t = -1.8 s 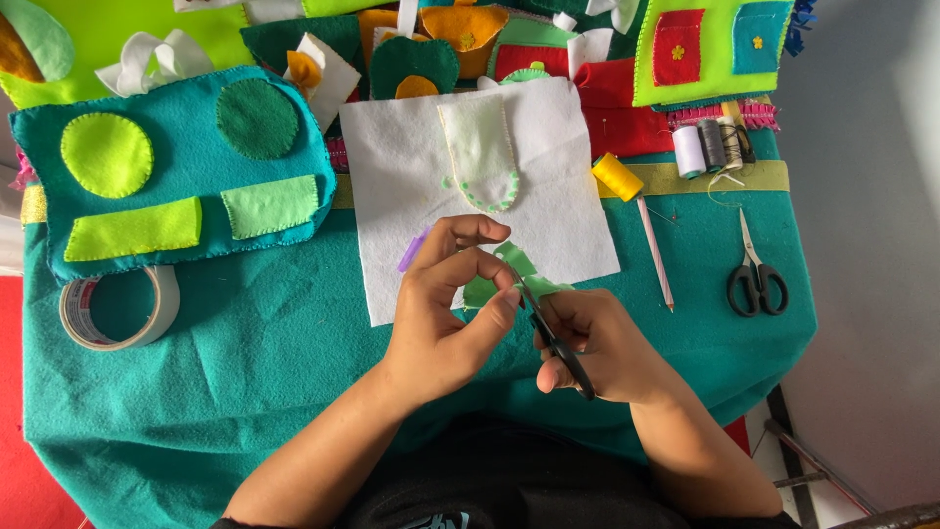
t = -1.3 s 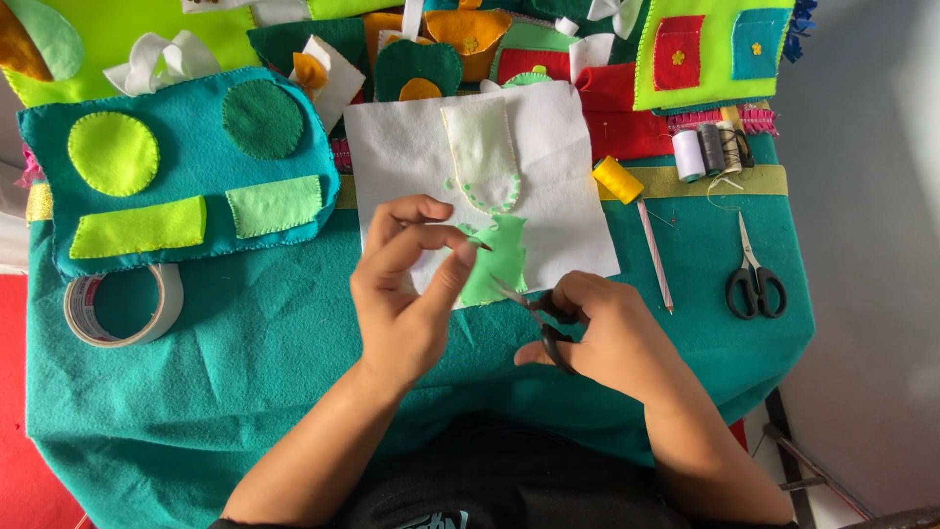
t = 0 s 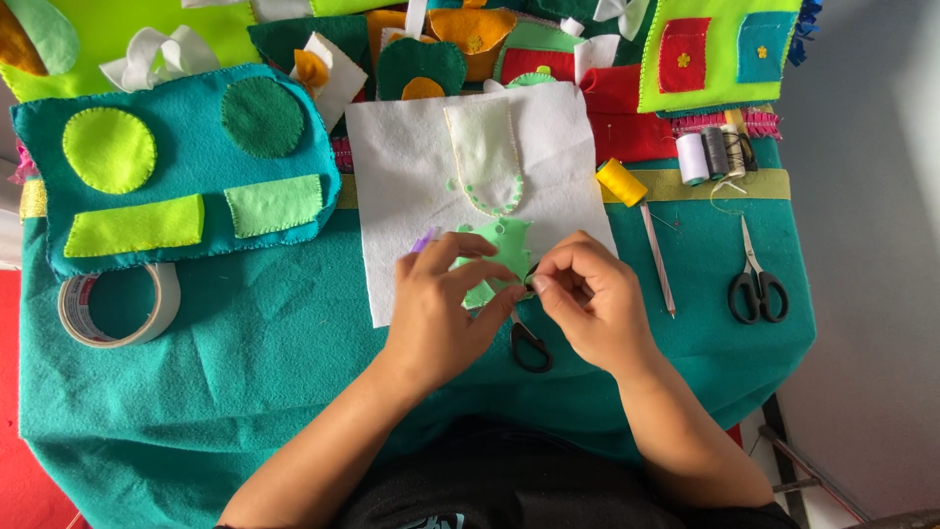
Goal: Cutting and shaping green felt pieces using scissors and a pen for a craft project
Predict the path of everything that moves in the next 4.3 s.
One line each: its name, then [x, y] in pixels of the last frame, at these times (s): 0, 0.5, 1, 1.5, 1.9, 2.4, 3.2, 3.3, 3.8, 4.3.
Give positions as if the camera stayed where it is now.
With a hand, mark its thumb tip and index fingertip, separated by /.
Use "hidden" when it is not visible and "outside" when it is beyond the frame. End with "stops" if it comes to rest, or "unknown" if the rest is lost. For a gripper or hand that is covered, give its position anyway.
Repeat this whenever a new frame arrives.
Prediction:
light green felt piece with cutouts: [496, 256] [496, 256] [495, 260] [388, 271] [395, 275] [399, 273] [425, 281] [429, 284] [501, 313] [490, 331]
tiny green felt dot: [529, 281] [582, 225] [552, 236] [528, 216] [511, 202] [491, 184] stops
left hand: [517, 290]/[501, 270] [470, 257]/[456, 214] [469, 276]/[485, 239] [359, 289]/[384, 236] [365, 298]/[388, 240] [368, 294]/[391, 245] [394, 284]/[412, 254] [400, 285]/[413, 256] [469, 316]/[472, 269] [463, 304]/[464, 276]
right hand: [539, 274]/[538, 278] [594, 221]/[593, 226] [556, 235]/[555, 237] [512, 177]/[513, 185] [503, 178]/[507, 186] [516, 172]/[516, 174] [622, 188]/[623, 212] [647, 217]/[636, 247] [560, 278]/[546, 255] [509, 316]/[504, 292]

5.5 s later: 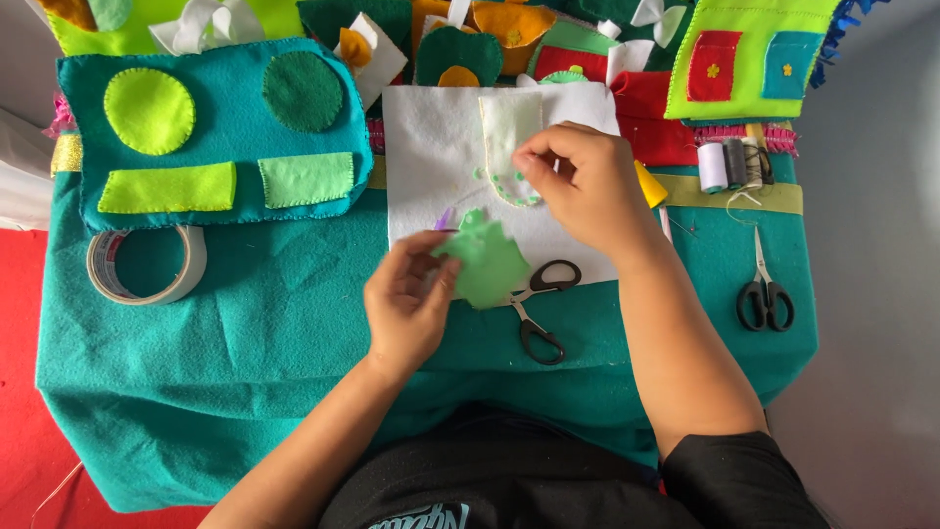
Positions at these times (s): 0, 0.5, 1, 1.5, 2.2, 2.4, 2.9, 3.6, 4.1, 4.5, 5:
black-handled scissors: [532, 303] [530, 308] [592, 319] [619, 223] [578, 216] [565, 235] [548, 236] [534, 241] stops
light green felt piece with cutouts: [485, 263] [438, 239] [459, 244] [543, 221] [512, 177] [492, 161] [504, 151] [450, 107] [487, 139] [493, 146] [502, 154]
left hand: [447, 262]/[436, 237] [401, 252]/[383, 254] [447, 255]/[449, 236] [546, 258]/[514, 207] [512, 207]/[512, 184] [499, 193]/[501, 168] [494, 189]/[487, 152] [465, 154]/[464, 110] [500, 191]/[497, 152] [507, 198]/[503, 160] [524, 205]/[509, 161]
right hand: [520, 159]/[516, 163] [542, 342]/[546, 283] [611, 336]/[613, 314] [563, 248]/[610, 197] [540, 236]/[562, 228] [521, 270]/[546, 254] [517, 286]/[541, 269] [526, 277]/[525, 276] [517, 271]/[518, 266] [512, 269]/[510, 258] [519, 277]/[515, 266]

